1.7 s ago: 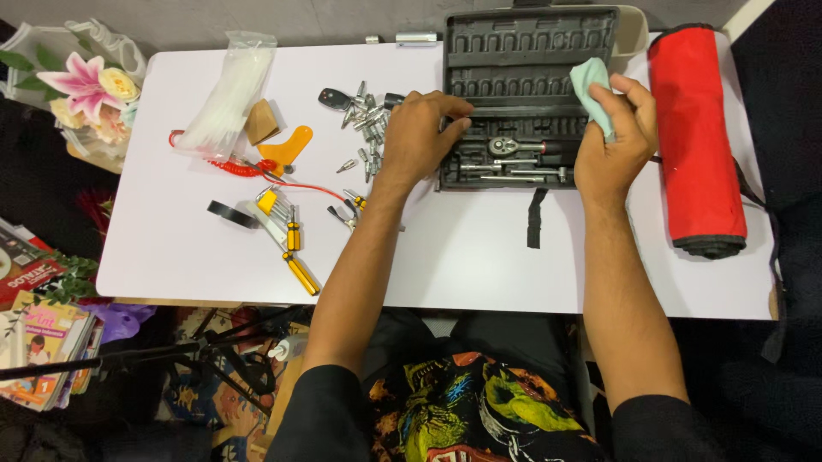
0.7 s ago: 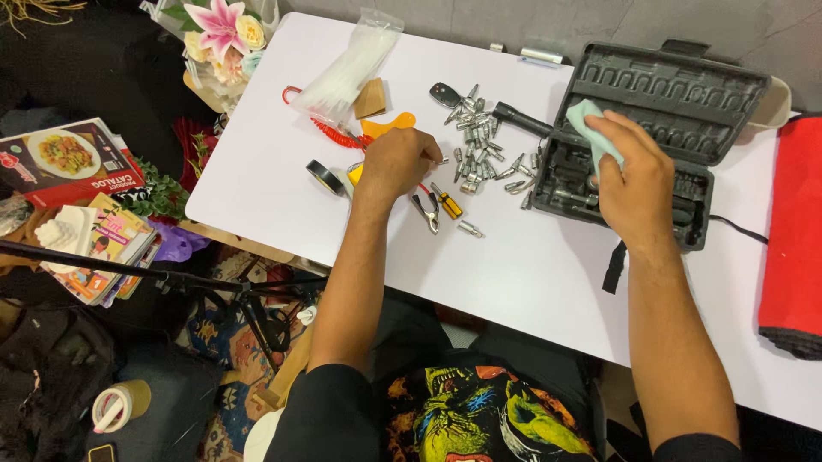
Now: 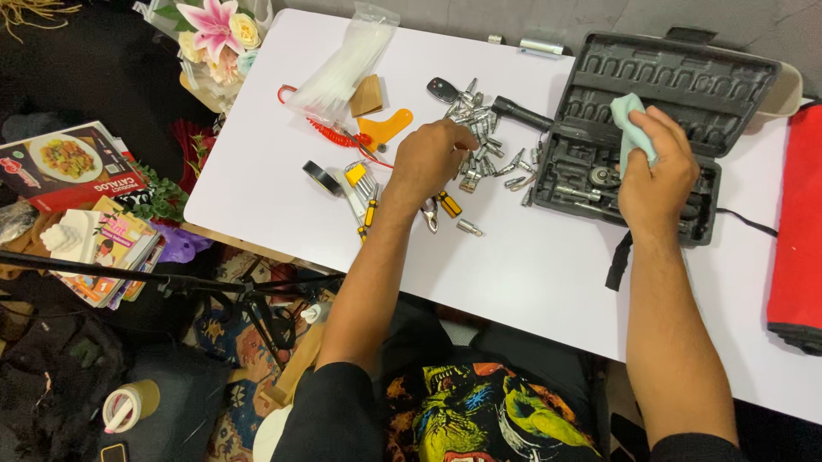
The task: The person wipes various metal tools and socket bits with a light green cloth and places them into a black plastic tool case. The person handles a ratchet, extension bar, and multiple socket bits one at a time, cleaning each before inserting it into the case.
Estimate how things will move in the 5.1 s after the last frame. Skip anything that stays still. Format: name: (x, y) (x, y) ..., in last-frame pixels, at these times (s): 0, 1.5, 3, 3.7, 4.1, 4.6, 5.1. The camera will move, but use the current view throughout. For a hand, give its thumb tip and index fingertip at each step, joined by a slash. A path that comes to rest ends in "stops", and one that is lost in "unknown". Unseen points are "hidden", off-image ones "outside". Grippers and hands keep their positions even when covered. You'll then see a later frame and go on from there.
light green cloth: (631, 126) (608, 125) (666, 117) (628, 122) (596, 139) (613, 140) (708, 132)
short chrome socket: hidden (585, 148) (595, 130) (587, 124) stops
left hand: (467, 157)/(474, 147) (586, 147)/(589, 132) (579, 140)/(585, 124) (576, 136)/(578, 119) (568, 134)/(570, 118) (580, 140)/(579, 122) (584, 139)/(590, 117)
right hand: (643, 153)/(632, 116) (613, 152)/(606, 122) (668, 143)/(669, 110) (624, 144)/(632, 117) (597, 150)/(603, 132) (619, 144)/(627, 128) (722, 140)/(736, 120)

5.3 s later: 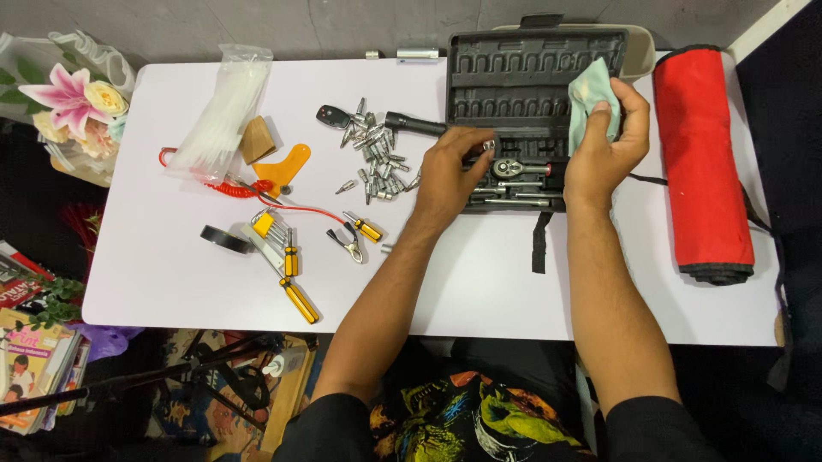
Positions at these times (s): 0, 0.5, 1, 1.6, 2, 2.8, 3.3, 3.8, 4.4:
light green cloth: (592, 99) (583, 100) (578, 100) (575, 102) (576, 102) (575, 102) (574, 102) (643, 100) (589, 112)
short chrome socket: (489, 145) (461, 117) (501, 139) hidden hidden (505, 147) (501, 146) (501, 146) hidden
left hand: (491, 154)/(493, 131) (461, 129)/(456, 109) (500, 152)/(498, 141) (501, 151)/(500, 143) (495, 148)/(492, 146) (501, 149)/(499, 139) (386, 142)/(374, 132) (382, 127)/(378, 119) (529, 146)/(520, 104)
right hand: (604, 104)/(610, 84) (594, 105)/(598, 86) (589, 107)/(594, 87) (585, 107)/(588, 87) (587, 106)/(590, 88) (586, 108)/(588, 89) (584, 108)/(588, 89) (657, 94)/(670, 88) (592, 127)/(588, 102)

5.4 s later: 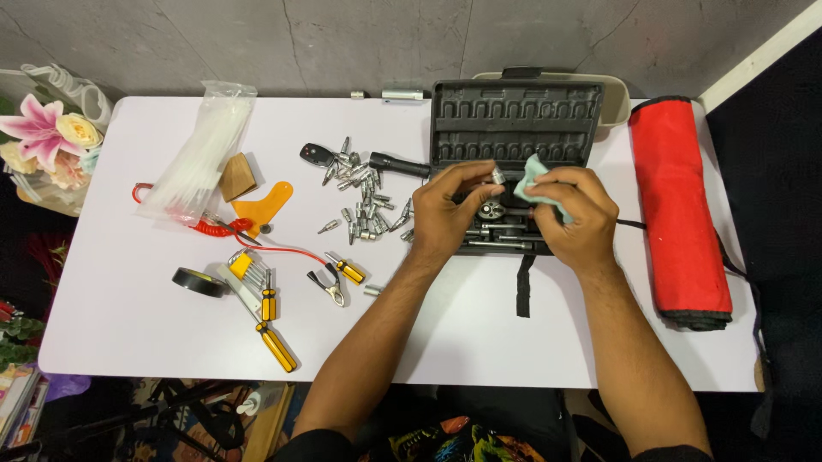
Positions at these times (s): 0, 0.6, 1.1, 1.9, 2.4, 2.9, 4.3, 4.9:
light green cloth: (536, 184) (559, 161) (525, 183) (527, 185) (524, 185) (528, 171) (523, 171) (511, 178)
short chrome socket: (497, 176) (487, 167) (504, 181) (504, 181) (495, 183) (490, 171) (479, 166) (492, 176)
left hand: (496, 188)/(491, 163) (488, 181)/(487, 154) (502, 196)/(501, 168) (501, 197)/(496, 163) (498, 194)/(495, 166) (489, 191)/(483, 157) (477, 182)/(476, 166) (486, 187)/(486, 174)
right hand: (544, 196)/(530, 188) (559, 177)/(551, 158) (526, 197)/(521, 178) (526, 198)/(520, 184) (528, 204)/(518, 189) (535, 189)/(524, 167) (527, 188)/(515, 165) (514, 197)/(499, 184)

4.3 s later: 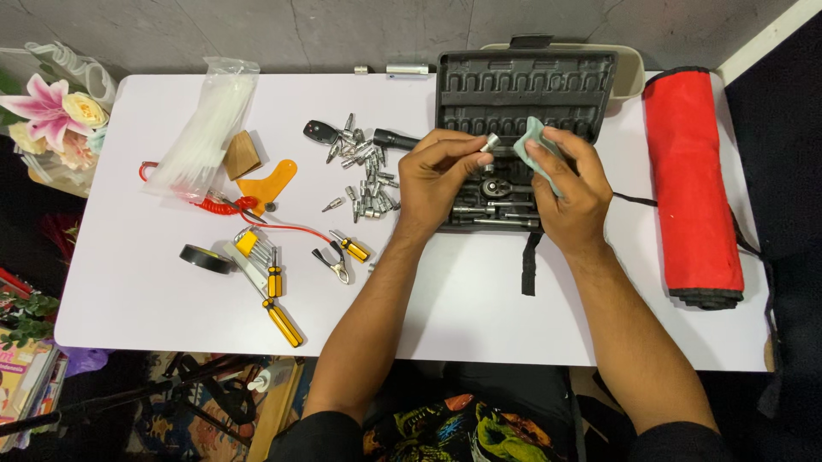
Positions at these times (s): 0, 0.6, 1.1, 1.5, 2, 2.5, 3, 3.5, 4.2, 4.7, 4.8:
light green cloth: (536, 148) (522, 154) (568, 144) (567, 142) (565, 144) (544, 147) (547, 135) (541, 136) (542, 132) (532, 136) (534, 135)
short chrome socket: (489, 168) (489, 168) (489, 168) (489, 168) (489, 168) (489, 168) (513, 167) stops
short chrome socket: (489, 142) (503, 153) (496, 147) hidden hidden hidden (494, 165) stops
left hand: (487, 159)/(486, 142) (496, 164)/(497, 150) (489, 156)/(491, 140) (495, 171)/(506, 158) (507, 173)/(516, 158) (491, 175)/(492, 154) (488, 172)/(486, 161) (488, 176)/(481, 169) stops
right hand: (539, 165)/(527, 141) (525, 175)/(510, 160) (574, 149)/(575, 126) (572, 147)/(574, 125) (571, 150)/(572, 126) (551, 166)/(517, 143) (514, 162)/(521, 154) (512, 166)/(517, 159) (515, 163)/(521, 160) (509, 171)/(514, 163) (509, 173)/(517, 164)

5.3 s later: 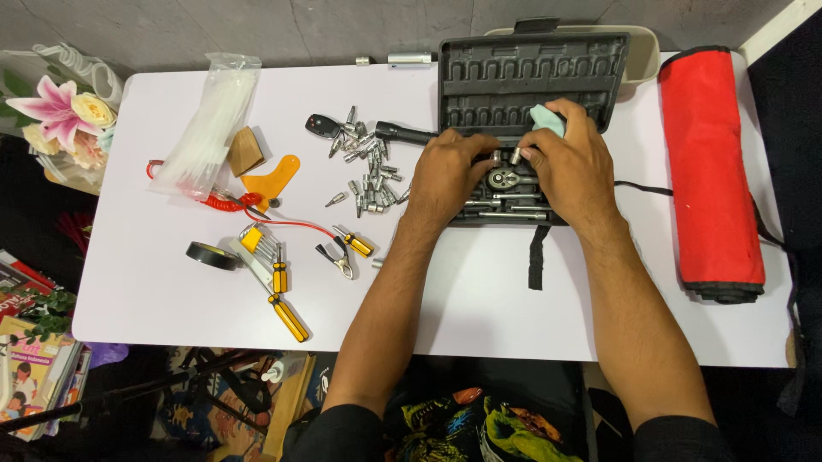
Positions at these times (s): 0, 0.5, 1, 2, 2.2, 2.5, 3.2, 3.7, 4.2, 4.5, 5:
light green cloth: (547, 121) (540, 123) (534, 130) (525, 131) (528, 129) (534, 123) (553, 116) (570, 116) (576, 117) stops
short chrome socket: (516, 155) (515, 152) (511, 154) (501, 147) (499, 150) (499, 149) (507, 157) stops
short chrome socket: (496, 155) (495, 155) (496, 156) (495, 159) (493, 158) (485, 155) (465, 146) (468, 160) stops
left hand: (494, 165)/(494, 144) (492, 163)/(492, 142) (491, 163)/(495, 143) (493, 160)/(497, 134) (493, 161)/(495, 136) (462, 126)/(467, 104) (476, 155)/(469, 132) (472, 163)/(465, 140) (471, 164)/(463, 158) (472, 156)/(464, 153) (453, 152)/(449, 148)
right hand: (520, 155)/(526, 146) (509, 169)/(523, 147) (513, 166)/(517, 144) (504, 165)/(507, 146) (501, 163)/(507, 148) (504, 153)/(513, 145) (519, 133)/(528, 126) (536, 128)/(544, 123) (547, 130)/(553, 122) stops

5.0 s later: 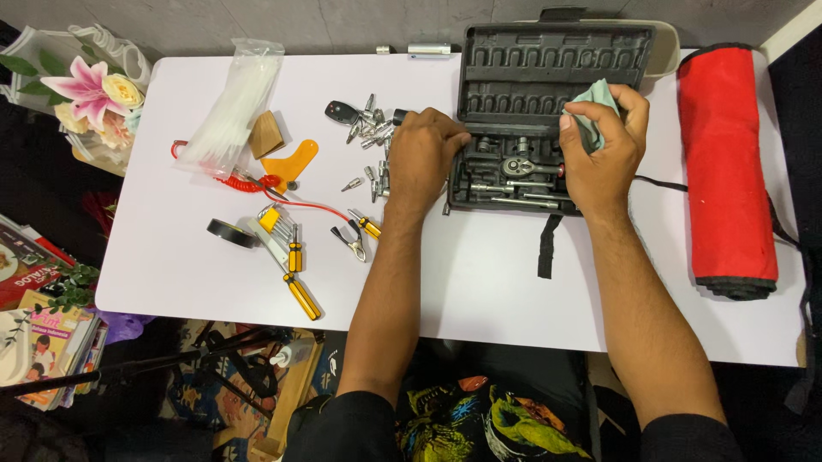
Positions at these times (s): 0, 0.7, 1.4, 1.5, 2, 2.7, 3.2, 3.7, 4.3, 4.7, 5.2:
light green cloth: (592, 109) (574, 114) (570, 117) (572, 117) (567, 124) (550, 136) (541, 151) (539, 131) (554, 115) (554, 119) (558, 122)
chrome socket: hidden hidden hidden hidden (525, 130) (520, 136) (506, 119) (506, 118) (497, 121) hidden hidden
left hand: (466, 136)/(463, 133) (347, 144)/(344, 135) (395, 201)/(384, 170) (403, 185)/(402, 157) (518, 149)/(519, 117) (518, 155)/(509, 118) (504, 139)/(499, 115) (494, 133)/(494, 110) (498, 136)/(499, 110) (495, 152)/(498, 139) (481, 136)/(489, 128)
right hand: (564, 121)/(568, 112) (562, 135)/(559, 120) (562, 137)/(555, 121) (565, 137)/(558, 119) (561, 133)/(579, 96) (547, 139)/(565, 117) (541, 157)/(529, 143) (547, 143)/(531, 114) (550, 139)/(548, 100) (556, 134)/(554, 99) (559, 133)/(556, 100)

